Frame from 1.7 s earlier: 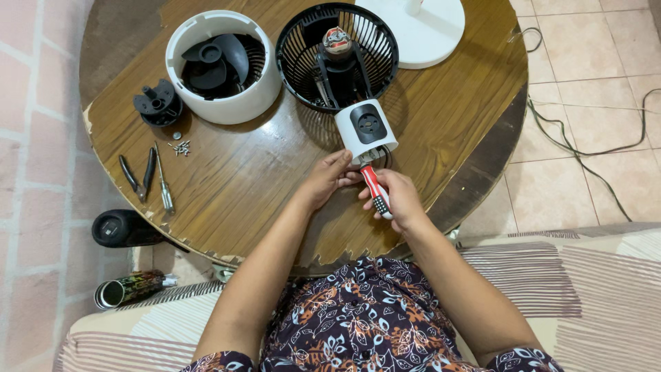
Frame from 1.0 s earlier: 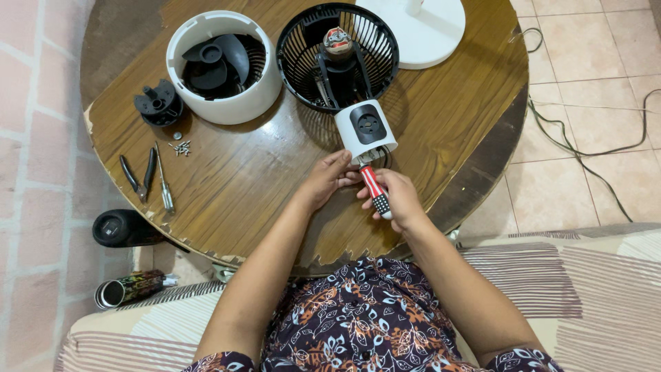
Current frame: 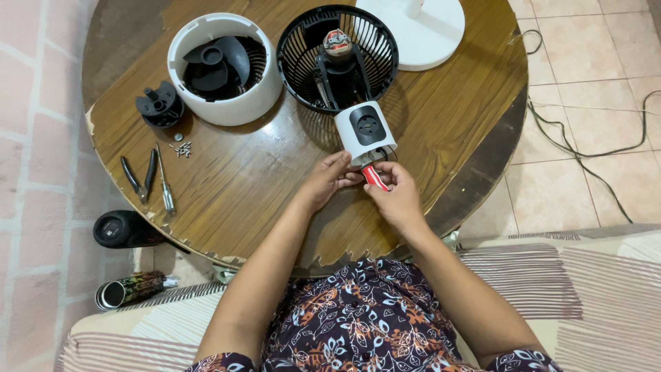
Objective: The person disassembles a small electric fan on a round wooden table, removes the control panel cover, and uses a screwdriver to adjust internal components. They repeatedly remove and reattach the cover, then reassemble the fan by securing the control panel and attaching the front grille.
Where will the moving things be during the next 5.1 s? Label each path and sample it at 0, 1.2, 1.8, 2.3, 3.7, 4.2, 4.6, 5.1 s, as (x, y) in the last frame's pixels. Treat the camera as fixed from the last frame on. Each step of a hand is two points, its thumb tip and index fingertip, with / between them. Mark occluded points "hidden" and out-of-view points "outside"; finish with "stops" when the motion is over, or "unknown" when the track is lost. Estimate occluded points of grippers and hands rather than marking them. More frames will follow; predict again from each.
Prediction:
red and white flag-pattern screwdriver: (373, 178) (372, 178) (370, 178) (372, 182) (355, 184) (360, 184) (395, 173) (437, 142)
fan head with black grille and white housing: (346, 84) (346, 84) (346, 84) (342, 80) (334, 96) (328, 91) stops
small metal screw: hidden hidden hidden hidden (302, 155) (313, 155) (346, 141) (395, 153)
left hand: (345, 155)/(358, 156) (343, 153)/(357, 156) (341, 154)/(356, 156) (328, 148)/(345, 154) (298, 163)/(299, 155) (310, 152)/(318, 153) (339, 140)/(345, 142) (392, 152)/(393, 159)
right hand: (366, 184)/(373, 163) (366, 186)/(373, 170) (366, 184)/(371, 173) (369, 195)/(375, 180) (356, 197)/(356, 180) (361, 198)/(361, 180) (399, 186)/(403, 169) (444, 156)/(452, 145)

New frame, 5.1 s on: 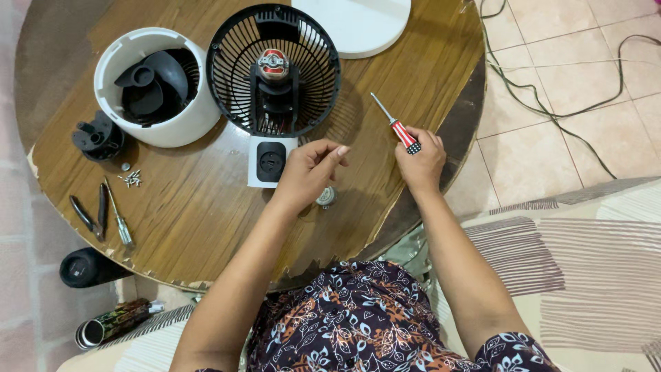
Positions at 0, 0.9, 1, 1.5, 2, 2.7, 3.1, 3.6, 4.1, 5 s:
small metal screw: (345, 151) (295, 171) (289, 173) (259, 185) (191, 202) (135, 179) (135, 182) hidden hidden hidden
left hand: (343, 150)/(346, 157) (324, 161)/(328, 147) (314, 164)/(314, 140) (262, 186)/(249, 152) (172, 205)/(170, 196) (158, 211)/(158, 208) (158, 212)/(158, 208) (167, 217)/(168, 215) (248, 204)/(244, 186) (286, 171)/(289, 161)
right hand: (403, 143)/(409, 131) (386, 145)/(396, 130) (372, 148)/(380, 136) (270, 190)/(260, 182) (197, 200)/(196, 194) (140, 181)/(140, 175) (157, 186)/(154, 178) (209, 207)/(207, 196) (296, 181)/(294, 175) (392, 152)/(402, 129)

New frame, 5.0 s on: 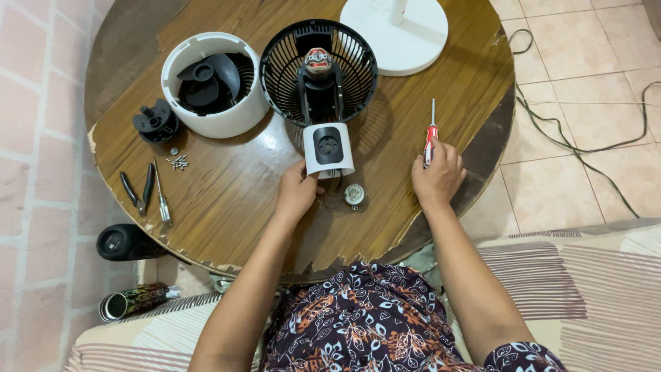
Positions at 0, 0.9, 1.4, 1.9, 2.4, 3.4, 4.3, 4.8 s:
red and white flag-pattern screwdriver: (432, 134) (374, 170) (385, 158) (388, 156) (388, 156) (386, 159) stops
fan head with black grille and white housing: (322, 96) (326, 80) (340, 80) stops
left hand: (318, 166)/(321, 158) (330, 149)/(329, 131) (343, 146)/(331, 118) (344, 146)/(333, 117) (349, 147)/(329, 119) (342, 149)/(329, 118) stops
right hand: (420, 159)/(434, 138) (379, 195)/(382, 163) (386, 170)/(390, 143) (389, 168)/(392, 143) (393, 166)/(390, 142) (388, 167)/(384, 161) (402, 158)/(385, 152) (385, 176)/(395, 148)

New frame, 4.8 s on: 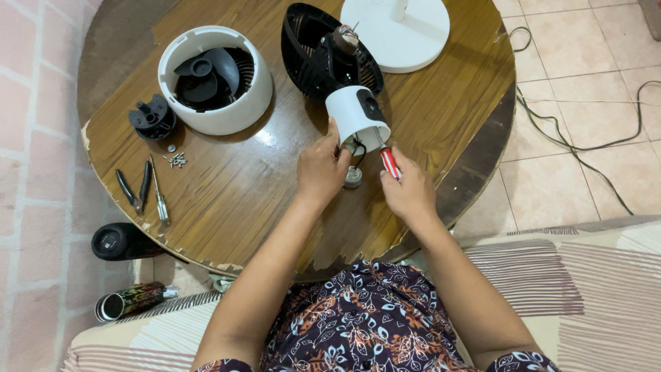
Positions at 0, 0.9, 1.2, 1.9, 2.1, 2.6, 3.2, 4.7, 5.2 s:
right hand: (387, 174)/(397, 146) (381, 166)/(393, 137) (404, 157)/(389, 148) (411, 163)/(392, 146) (404, 161)/(386, 153) (383, 166)/(391, 143) (390, 174)/(396, 147) (392, 175)/(399, 149) (390, 169)/(397, 148)

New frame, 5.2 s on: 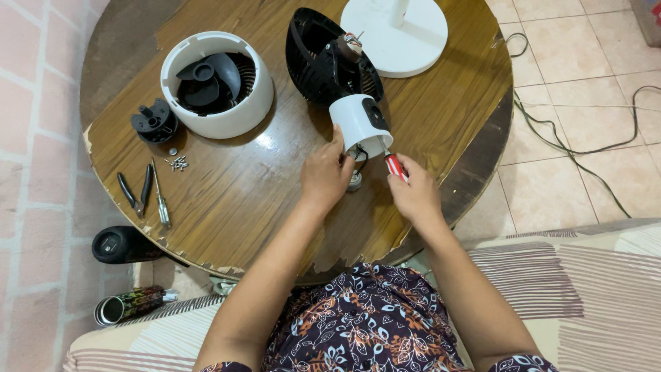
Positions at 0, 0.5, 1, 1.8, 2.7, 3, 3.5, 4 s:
right hand: (391, 172)/(398, 151) (403, 166)/(388, 159) (388, 174)/(400, 147) (387, 170)/(399, 149) (394, 171)/(394, 153) (392, 181)/(396, 152) (390, 180)/(397, 154) (395, 172)/(397, 159)

